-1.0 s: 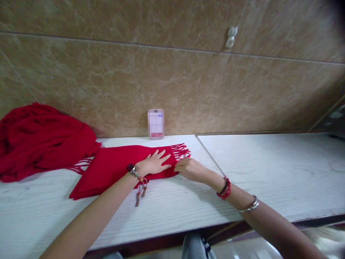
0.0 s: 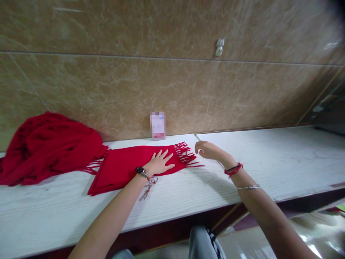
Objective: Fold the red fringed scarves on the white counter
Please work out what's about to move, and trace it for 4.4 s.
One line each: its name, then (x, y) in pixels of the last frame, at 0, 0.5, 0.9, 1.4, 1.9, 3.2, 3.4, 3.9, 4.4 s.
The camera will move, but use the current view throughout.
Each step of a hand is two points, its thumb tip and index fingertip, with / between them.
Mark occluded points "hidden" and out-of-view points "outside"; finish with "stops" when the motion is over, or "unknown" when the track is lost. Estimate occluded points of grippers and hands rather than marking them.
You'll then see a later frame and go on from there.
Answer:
right hand: (199, 153)/(194, 156) (194, 154)/(191, 157) (185, 155)/(182, 157) (178, 151)/(174, 151) (178, 149)/(173, 146) (177, 172)/(172, 170) (176, 167)/(171, 166) (172, 159)/(169, 162) (180, 156)/(174, 159)

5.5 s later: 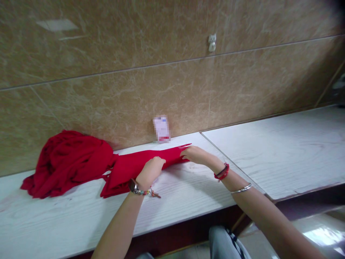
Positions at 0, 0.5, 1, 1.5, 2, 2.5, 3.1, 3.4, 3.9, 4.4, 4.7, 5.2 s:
left hand: (160, 164)/(164, 166) (162, 174)/(173, 176) (172, 169)/(174, 162) (174, 172)/(174, 162) (168, 168)/(175, 167) (171, 165)/(174, 166) (172, 163)/(174, 163) (173, 169)/(179, 166) (172, 165)/(179, 162) (173, 180)/(187, 177) (174, 183)/(186, 177) (177, 175)/(182, 172)

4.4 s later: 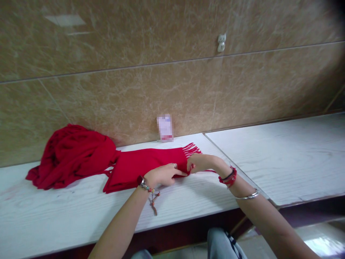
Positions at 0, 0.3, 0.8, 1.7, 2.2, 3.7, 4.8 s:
left hand: (174, 179)/(188, 177) (175, 182)/(188, 177) (179, 175)/(184, 172) (184, 181)/(187, 172) (184, 182)/(187, 172) (183, 186)/(187, 171) (173, 165)/(170, 155)
right hand: (192, 172)/(189, 175) (191, 166)/(188, 169) (194, 166)/(189, 169) (182, 156)/(176, 158) (176, 152)/(172, 154) (180, 153)/(174, 151) (182, 155)/(178, 150)

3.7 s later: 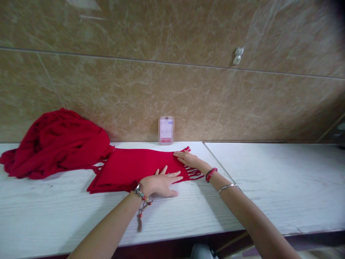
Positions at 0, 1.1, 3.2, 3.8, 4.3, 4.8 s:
folded red fringed scarf: (139, 165) (137, 163) (146, 167) (120, 182) (123, 182) (123, 182)
left hand: (177, 197)/(184, 180) (169, 171)/(167, 159) (104, 160)/(105, 157) (70, 163)/(68, 166) (140, 171)/(139, 160) (145, 162)/(146, 154)
right hand: (178, 159)/(172, 156) (179, 162)/(175, 156) (195, 168)/(191, 158) (221, 170)/(213, 160) (215, 176)/(206, 164) (205, 173)/(199, 162)

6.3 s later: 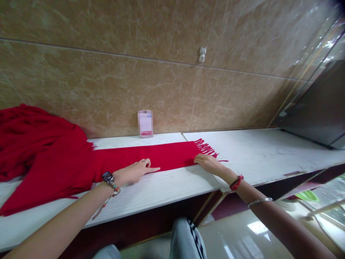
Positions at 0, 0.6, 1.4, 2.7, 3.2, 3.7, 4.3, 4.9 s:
left hand: (140, 172)/(159, 170) (147, 168)/(155, 166) (149, 168)/(141, 155) (148, 170)/(141, 155) (148, 170)/(140, 154) (150, 162)/(145, 151) (145, 155)/(143, 148) (145, 155)/(143, 149)
right hand: (198, 162)/(195, 165) (181, 160)/(173, 161) (156, 168)/(149, 161) (187, 147)/(185, 139) (187, 159)/(183, 155) (171, 151)/(168, 144) (186, 149)/(182, 147) (152, 156)/(150, 149)

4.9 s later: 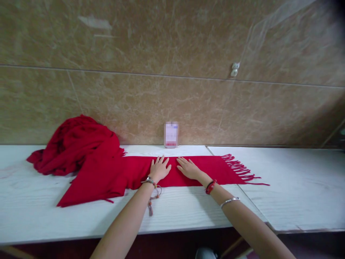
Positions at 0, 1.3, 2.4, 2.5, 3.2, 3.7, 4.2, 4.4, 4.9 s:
left hand: (170, 165)/(168, 158) (163, 162)/(157, 157) (162, 162)/(158, 157) (162, 162)/(158, 157) (179, 170)/(180, 162) (184, 178)/(193, 175) (190, 178)/(193, 180) (188, 178)/(197, 181) (197, 186)/(201, 182)
right hand: (177, 167)/(174, 160) (185, 165)/(183, 160) (207, 163)/(204, 156) (191, 167)/(189, 158) (226, 172)/(220, 163) (220, 179)/(211, 176) (218, 176)/(216, 180) (219, 179)/(214, 179) (226, 181)/(218, 181)

